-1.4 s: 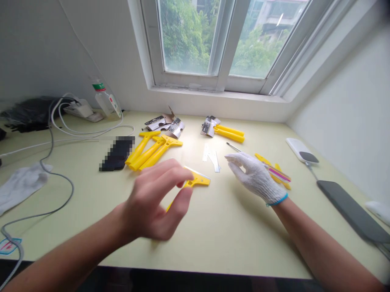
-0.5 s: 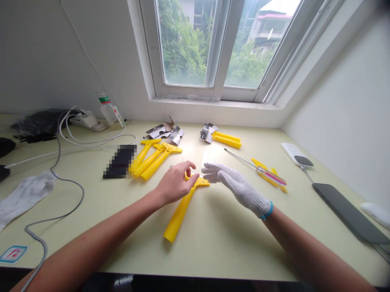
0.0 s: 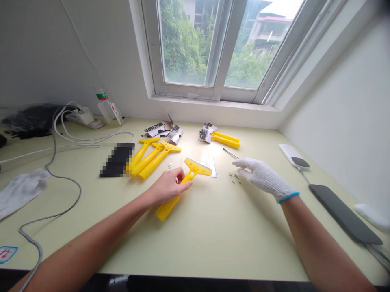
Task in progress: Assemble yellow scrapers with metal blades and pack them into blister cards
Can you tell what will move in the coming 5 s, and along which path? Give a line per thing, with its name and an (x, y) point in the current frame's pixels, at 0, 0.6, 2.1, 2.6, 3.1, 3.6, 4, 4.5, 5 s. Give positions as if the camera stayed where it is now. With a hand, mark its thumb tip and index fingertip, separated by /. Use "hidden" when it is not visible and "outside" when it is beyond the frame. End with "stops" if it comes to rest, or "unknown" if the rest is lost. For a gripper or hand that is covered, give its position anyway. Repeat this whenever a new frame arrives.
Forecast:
yellow scraper with metal blade: (182, 186) (167, 168) (159, 166) (167, 168) (187, 192) (188, 196) (190, 192) (189, 180) (183, 172)
left hand: (193, 183)/(182, 184) (180, 159)/(176, 161) (170, 153)/(166, 154) (170, 155)/(173, 161) (197, 179)/(198, 184) (200, 184)/(199, 191) (197, 182)/(200, 188) (193, 185)/(197, 165) (188, 176)/(188, 158)
right hand: (239, 170)/(232, 164) (218, 168)/(212, 164) (172, 181)/(170, 180) (197, 171)/(195, 171) (207, 162)/(208, 166) (207, 166)/(205, 160) (206, 168)/(198, 159) (201, 168)/(195, 158) (226, 162)/(219, 161)

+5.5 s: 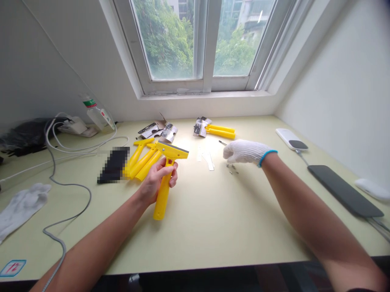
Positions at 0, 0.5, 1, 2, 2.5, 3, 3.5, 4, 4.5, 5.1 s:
yellow scraper with metal blade: (166, 177) (170, 185) (160, 174) (165, 176) (171, 184) (172, 186) (173, 187) (180, 169) (177, 171) (175, 184)
left hand: (175, 168)/(175, 165) (185, 175)/(183, 175) (169, 162)/(167, 162) (176, 165)/(173, 166) (184, 172)/(182, 172) (186, 174)/(186, 173) (187, 175)/(186, 177) (184, 175)/(189, 163) (183, 171)/(189, 161) (185, 168)/(185, 158)
right hand: (231, 161)/(227, 160) (203, 158)/(197, 156) (202, 170)/(197, 171) (198, 171)/(199, 171) (196, 162)/(194, 162) (192, 164)/(193, 162) (192, 168)/(190, 167) (190, 164)/(190, 164) (235, 160)/(230, 158) (229, 165)/(229, 168)

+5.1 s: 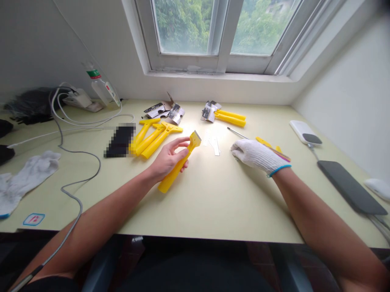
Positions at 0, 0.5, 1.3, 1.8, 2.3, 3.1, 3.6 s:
yellow scraper with metal blade: (180, 163) (182, 164) (181, 158) (178, 159) (179, 159) (180, 162) (184, 170)
left hand: (192, 148)/(192, 139) (192, 150)/(193, 141) (188, 145)/(187, 137) (183, 144)/(184, 137) (185, 146)/(186, 137) (186, 148)/(186, 139) (193, 154)/(195, 146)
right hand: (235, 151)/(235, 154) (235, 147)/(234, 148) (205, 192)/(204, 194) (204, 189)/(203, 188) (204, 183)/(205, 187) (207, 163)/(202, 163) (208, 154)/(204, 150)

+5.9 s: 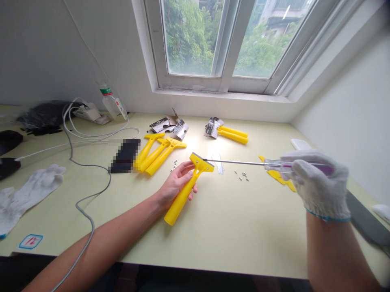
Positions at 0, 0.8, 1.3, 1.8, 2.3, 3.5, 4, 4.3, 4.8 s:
yellow scraper with metal blade: (188, 189) (186, 187) (186, 186) (181, 183) stops
screwdriver with clear and purple handle: hidden (260, 168) (257, 162) (246, 157) (245, 156) (247, 157) stops
left hand: (195, 172)/(197, 163) (196, 171)/(196, 162) (194, 168)/(193, 160) (190, 165)/(189, 156) stops

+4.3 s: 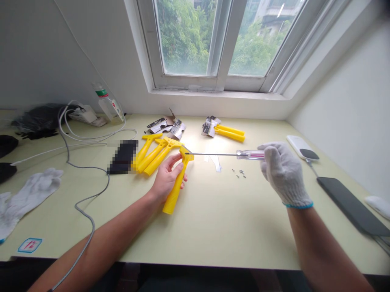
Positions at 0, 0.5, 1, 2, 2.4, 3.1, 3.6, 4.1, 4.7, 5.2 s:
screwdriver with clear and purple handle: (240, 155) (240, 156) (241, 154) (244, 153) (249, 160) (243, 156) (243, 156) (241, 156) (244, 159) (240, 155)
right hand: (264, 150)/(260, 147) (263, 150)/(259, 147) (267, 151)/(264, 146) (265, 156)/(269, 146) (274, 151)/(272, 151) (265, 153)/(262, 145) (262, 152)/(260, 144) (261, 152)/(261, 149) (268, 150)/(260, 152) (266, 148)/(259, 150)

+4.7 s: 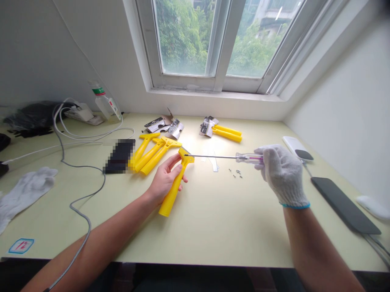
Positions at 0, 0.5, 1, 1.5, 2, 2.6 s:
yellow scraper with metal blade: (176, 182) (174, 182) (175, 183) (170, 176) (169, 172) (165, 172)
screwdriver with clear and purple handle: (239, 158) (236, 155) (237, 156) (250, 168) (260, 178) (258, 181)
left hand: (185, 164)/(184, 153) (184, 163)/(183, 152) (185, 164)/(184, 153) (175, 157)/(172, 146) (172, 155)/(168, 146) (165, 154)/(162, 145)
right hand: (263, 150)/(256, 152) (262, 148)/(255, 150) (261, 146)/(261, 161) unknown

